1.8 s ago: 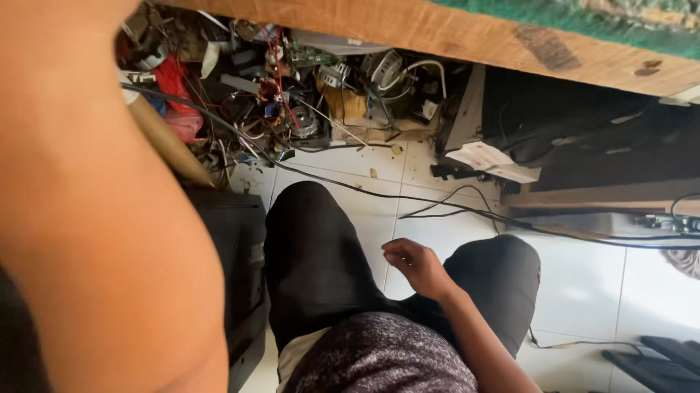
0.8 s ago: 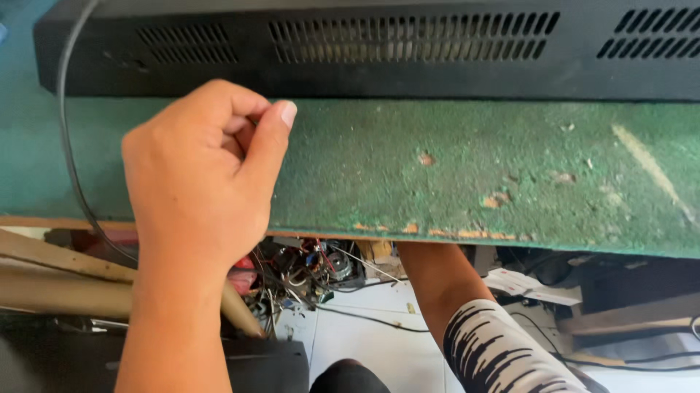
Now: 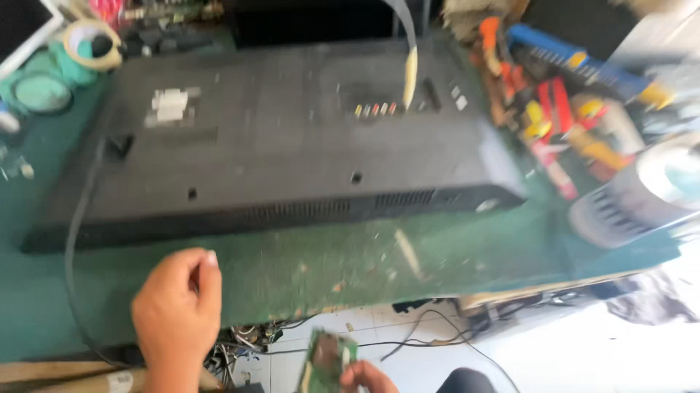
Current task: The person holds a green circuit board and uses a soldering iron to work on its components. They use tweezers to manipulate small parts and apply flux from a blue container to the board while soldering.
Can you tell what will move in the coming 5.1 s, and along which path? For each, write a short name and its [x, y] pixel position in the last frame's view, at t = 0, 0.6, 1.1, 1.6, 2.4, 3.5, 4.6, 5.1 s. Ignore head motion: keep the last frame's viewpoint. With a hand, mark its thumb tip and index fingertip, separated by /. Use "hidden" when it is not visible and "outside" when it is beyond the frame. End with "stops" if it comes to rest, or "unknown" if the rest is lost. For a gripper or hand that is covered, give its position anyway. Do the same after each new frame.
green circuit board: hidden [504, 387] outside [306, 317] [327, 255] [248, 135] [315, 263] [312, 268]
left hand: [208, 267]/[208, 266] outside outside [225, 333]/[184, 351] [235, 277]/[256, 250] outside/[53, 82] [194, 160]/[218, 169] [215, 63]/[217, 65]

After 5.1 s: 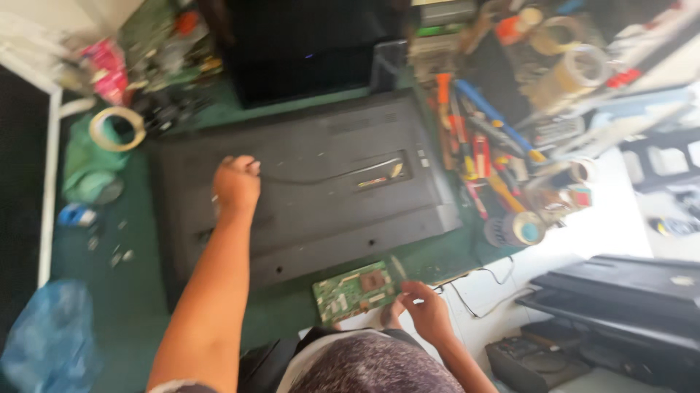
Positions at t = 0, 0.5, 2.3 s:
left hand: [259, 163]/[257, 160] [254, 192]/[257, 206] [361, 289]/[362, 291]
right hand: [404, 303]/[403, 294] [446, 257]/[442, 251] outside/[647, 323]

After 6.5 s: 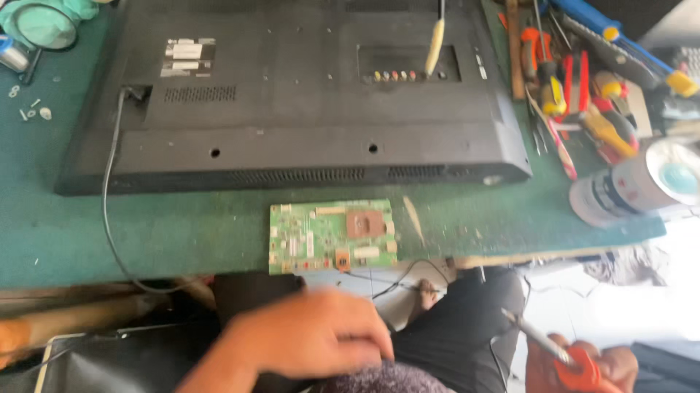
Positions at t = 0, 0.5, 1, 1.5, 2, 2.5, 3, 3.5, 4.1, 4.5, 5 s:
orange-handled soldering iron: [577, 366] [559, 366] [541, 367] [532, 373] [527, 367] [537, 346] [459, 336] [455, 331] [460, 351] [476, 388] [453, 380]
left hand: [377, 362]/[389, 365] [350, 218]/[353, 226] [347, 224]/[340, 238] [348, 221]/[338, 233] [346, 221]/[338, 234] [382, 246]/[371, 253] [407, 363]/[388, 350] [411, 359]/[408, 349] [381, 326]/[384, 329] [377, 316]/[382, 320] [378, 317]/[382, 324]

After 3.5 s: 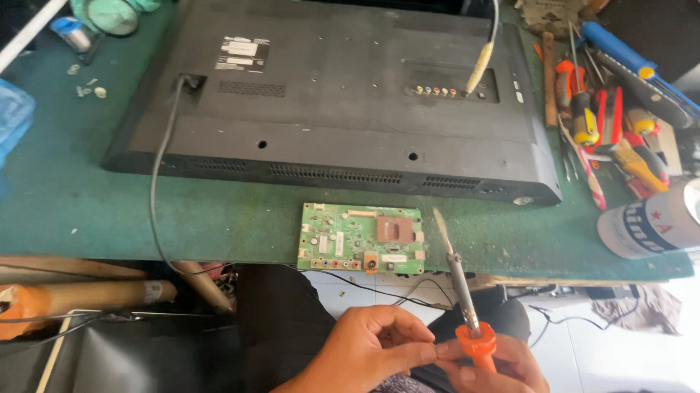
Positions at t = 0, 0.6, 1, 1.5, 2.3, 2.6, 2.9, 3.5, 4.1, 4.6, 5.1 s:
orange-handled soldering iron: [477, 340] [482, 360] outside [473, 389] [470, 386] [469, 386] [488, 391] [486, 383] outside [520, 359] [527, 355]
small electronic component: hidden [408, 315] [407, 309] [406, 308] [406, 306] [406, 306] [405, 307] [395, 315] [381, 313] [368, 302] [390, 311]
left hand: [436, 360]/[431, 351] [404, 326]/[407, 330] [401, 316]/[404, 321] [401, 318]/[404, 326] [402, 318]/[405, 321] [401, 318]/[404, 322] [399, 317]/[401, 324] [389, 324]/[389, 331] [378, 319]/[379, 322] [363, 308]/[364, 310] [417, 337]/[416, 338]
right hand: [460, 387]/[454, 356] outside/[476, 382] outside outside outside/[485, 392] outside outside outside outside/[471, 389] [544, 371]/[538, 383] [556, 368]/[548, 384]

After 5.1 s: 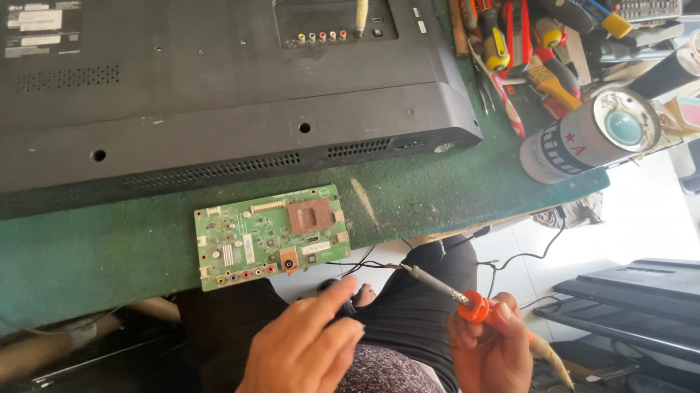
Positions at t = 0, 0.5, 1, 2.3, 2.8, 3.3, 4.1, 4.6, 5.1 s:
orange-handled soldering iron: [474, 307] [487, 318] [479, 307] [435, 298] [420, 307] [406, 309] [447, 343] [434, 352] [432, 355]
small electronic component: [325, 306] [352, 314] [382, 322] [385, 328] [376, 335] [366, 334] [328, 295] [332, 301] [333, 304]
left hand: [350, 337]/[352, 335] [359, 302]/[353, 304] [376, 329]/[378, 335] [380, 333]/[381, 336] [375, 342]/[372, 340] [364, 341]/[361, 343] [322, 305]/[329, 305] [324, 310]/[331, 312] [325, 314]/[333, 312]
right hand: [501, 313]/[496, 331] [511, 335]/[507, 331] [446, 353]/[477, 352] [392, 336]/[434, 339] [404, 351]/[398, 337] [380, 356]/[401, 346] [447, 354]/[452, 341] [439, 364]/[435, 359] [435, 364]/[435, 364]

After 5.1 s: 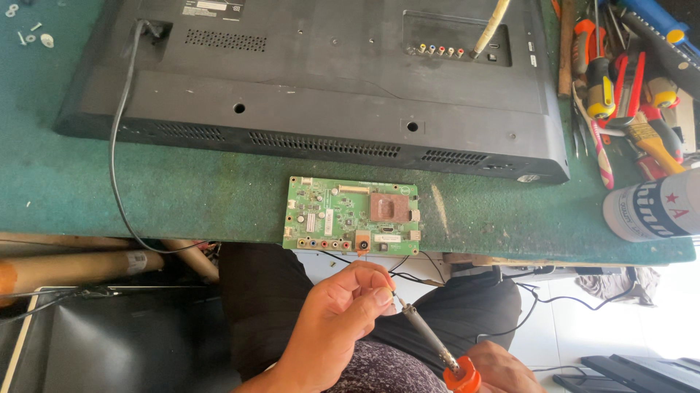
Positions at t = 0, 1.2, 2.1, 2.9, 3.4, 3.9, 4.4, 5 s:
orange-handled soldering iron: [462, 376] [463, 377] [464, 378] [462, 379] [484, 386] [505, 353] [519, 317] [515, 303]
small electronic component: [393, 293] [398, 292] [397, 292] [400, 295] [396, 288] [445, 247] [465, 225] [463, 218]
left hand: [384, 299]/[391, 300] [390, 299]/[393, 305] [391, 299]/[394, 302] [395, 301]/[400, 302] [393, 296]/[394, 301] [437, 255]/[434, 265] [461, 232]/[456, 243] [460, 225]/[457, 236]
right hand: [465, 384]/[461, 385] [467, 383]/[464, 385] [455, 377]/[487, 391] [463, 380]/outside [473, 391]/outside [516, 379]/[512, 368] [531, 354]/[534, 334] [527, 340]/[529, 321]

